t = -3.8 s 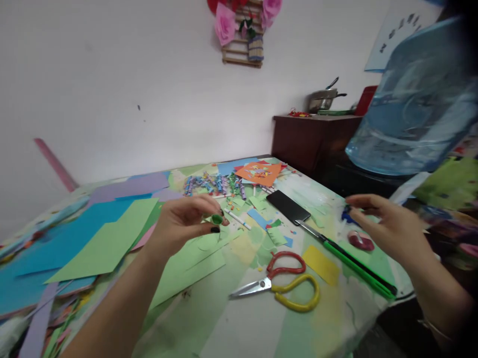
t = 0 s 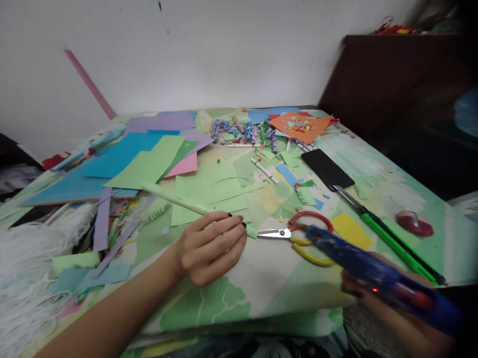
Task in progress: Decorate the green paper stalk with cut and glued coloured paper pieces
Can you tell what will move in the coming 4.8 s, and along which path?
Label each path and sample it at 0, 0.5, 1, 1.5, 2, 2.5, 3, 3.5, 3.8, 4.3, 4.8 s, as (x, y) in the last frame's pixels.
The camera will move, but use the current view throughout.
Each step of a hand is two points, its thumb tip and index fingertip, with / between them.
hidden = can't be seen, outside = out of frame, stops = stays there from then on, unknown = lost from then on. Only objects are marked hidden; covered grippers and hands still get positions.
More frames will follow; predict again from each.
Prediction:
green paper stalk with thin strips: (203, 211) (200, 210) (197, 211) (212, 216) (220, 218) (218, 216) (215, 210) (217, 211) (218, 210) (217, 211) (226, 215)
left hand: (238, 246)/(246, 243) (236, 240)/(244, 237) (233, 242)/(243, 238) (229, 240)/(242, 233) (235, 248)/(247, 241) (236, 246)/(247, 242) (236, 243)/(247, 241) (237, 247)/(249, 242) (244, 242)/(251, 244) (247, 246)/(251, 248) (236, 227)/(247, 226)

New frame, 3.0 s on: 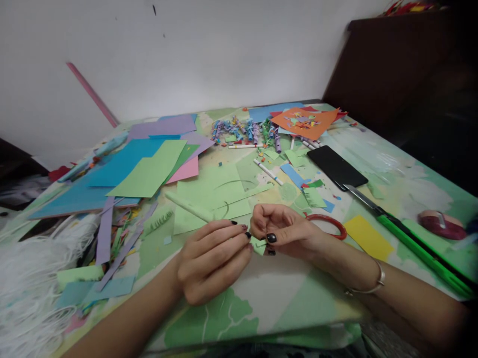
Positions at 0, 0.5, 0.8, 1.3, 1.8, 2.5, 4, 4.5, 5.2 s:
green paper stalk with thin strips: (215, 221) (217, 221) (218, 221) (217, 221) (227, 226) (238, 223) (227, 222) (237, 226) (242, 226)
left hand: (239, 258)/(251, 254) (240, 262)/(253, 255) (248, 255)/(256, 257) (251, 259)/(256, 261) (238, 238)/(250, 237) (246, 225)/(252, 212) (242, 213)/(235, 202) (252, 223)/(246, 212) (255, 226)/(249, 215)
right hand: (271, 241)/(265, 227) (269, 245)/(262, 231) (268, 248)/(261, 234) (268, 252)/(263, 236) (267, 226)/(263, 222) (257, 218)/(257, 211) (280, 192)/(288, 198) (275, 195)/(268, 195) (272, 200)/(266, 202)

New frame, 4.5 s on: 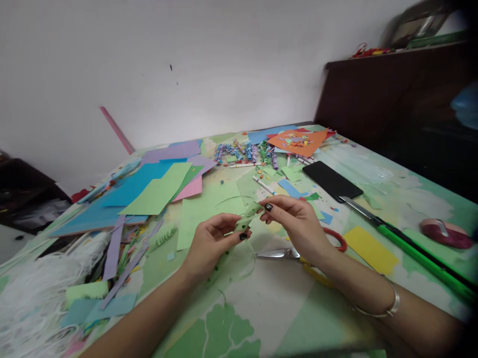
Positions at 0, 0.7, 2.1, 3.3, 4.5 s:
left hand: (248, 233)/(244, 223) (251, 236)/(246, 226) (251, 235)/(247, 226) (237, 224)/(235, 214) (241, 226)/(235, 220)
right hand: (267, 206)/(262, 206) (265, 211)/(260, 213) (265, 212)/(262, 213) (243, 242)/(236, 232) (245, 233)/(239, 232)

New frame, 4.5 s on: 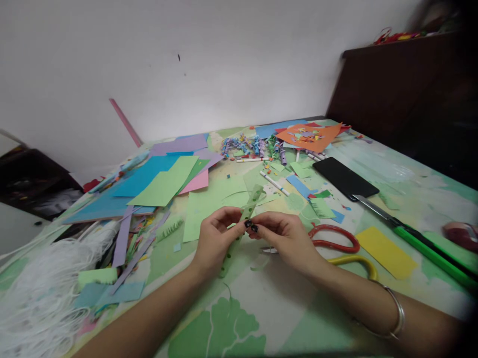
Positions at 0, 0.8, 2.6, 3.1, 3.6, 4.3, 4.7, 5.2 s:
green paper stalk with thin strips: (242, 222) (243, 222) (230, 233) (230, 238) (236, 235) (252, 235) (255, 237) (255, 237)
blue hot glue gun: hidden hidden hidden hidden (386, 232) (309, 222) (310, 226) (310, 229)
left hand: (249, 221)/(242, 214) (249, 221)/(248, 217) (229, 216)/(235, 218) (229, 220)/(239, 223) (238, 217)/(241, 219) (253, 231)/(252, 238) (253, 236)/(257, 232) (252, 236)/(256, 230)

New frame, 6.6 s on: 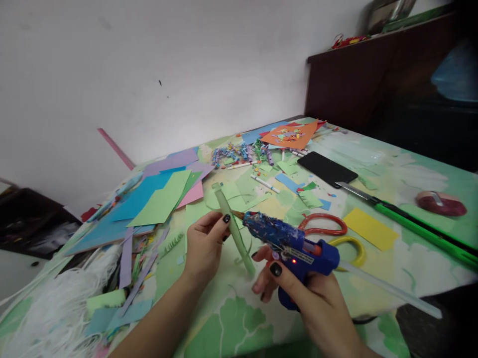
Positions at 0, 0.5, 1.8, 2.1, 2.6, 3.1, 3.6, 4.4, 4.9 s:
blue hot glue gun: (290, 247) (290, 251) (305, 251) (294, 227) (286, 222) (280, 224) (278, 223) (286, 228) (299, 225)
left hand: (230, 216)/(230, 216) (230, 218)/(234, 215) (230, 219)/(235, 215) (235, 221)/(237, 216) (236, 224)/(239, 219) (238, 225)/(240, 221) (239, 227)/(240, 221) (240, 228)/(243, 224) (238, 225)/(238, 219)
right hand: (271, 261)/(259, 262) (274, 266)/(281, 300) (277, 263)/(278, 271) (263, 242)/(267, 230) (255, 241)/(258, 233) (251, 244)/(253, 234) (251, 243)/(253, 236) (259, 237)/(253, 226) (268, 235)/(265, 223)

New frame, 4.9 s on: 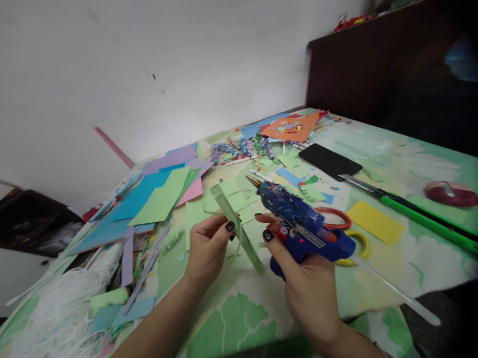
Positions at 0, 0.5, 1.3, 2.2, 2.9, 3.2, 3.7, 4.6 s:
green paper stalk with thin strips: (238, 229) (235, 226) (236, 228) (236, 227) (236, 226) (237, 226) (246, 219) (261, 210)
blue hot glue gun: (300, 221) (273, 217) (268, 216) (269, 216) (270, 216) (270, 215) (281, 212) (296, 209)
left hand: (236, 222)/(237, 216) (234, 219)/(225, 215) (228, 218)/(222, 213) (233, 221)/(227, 219) (235, 221)/(226, 219) (235, 221)/(226, 220) (252, 241)/(245, 235) (252, 230)/(251, 235)
right hand: (268, 232)/(265, 219) (246, 247)/(253, 227) (244, 245)/(251, 233) (241, 245)/(251, 231) (239, 246)/(254, 230) (242, 246)/(253, 230) (253, 236)/(259, 230) (263, 229)/(271, 221)

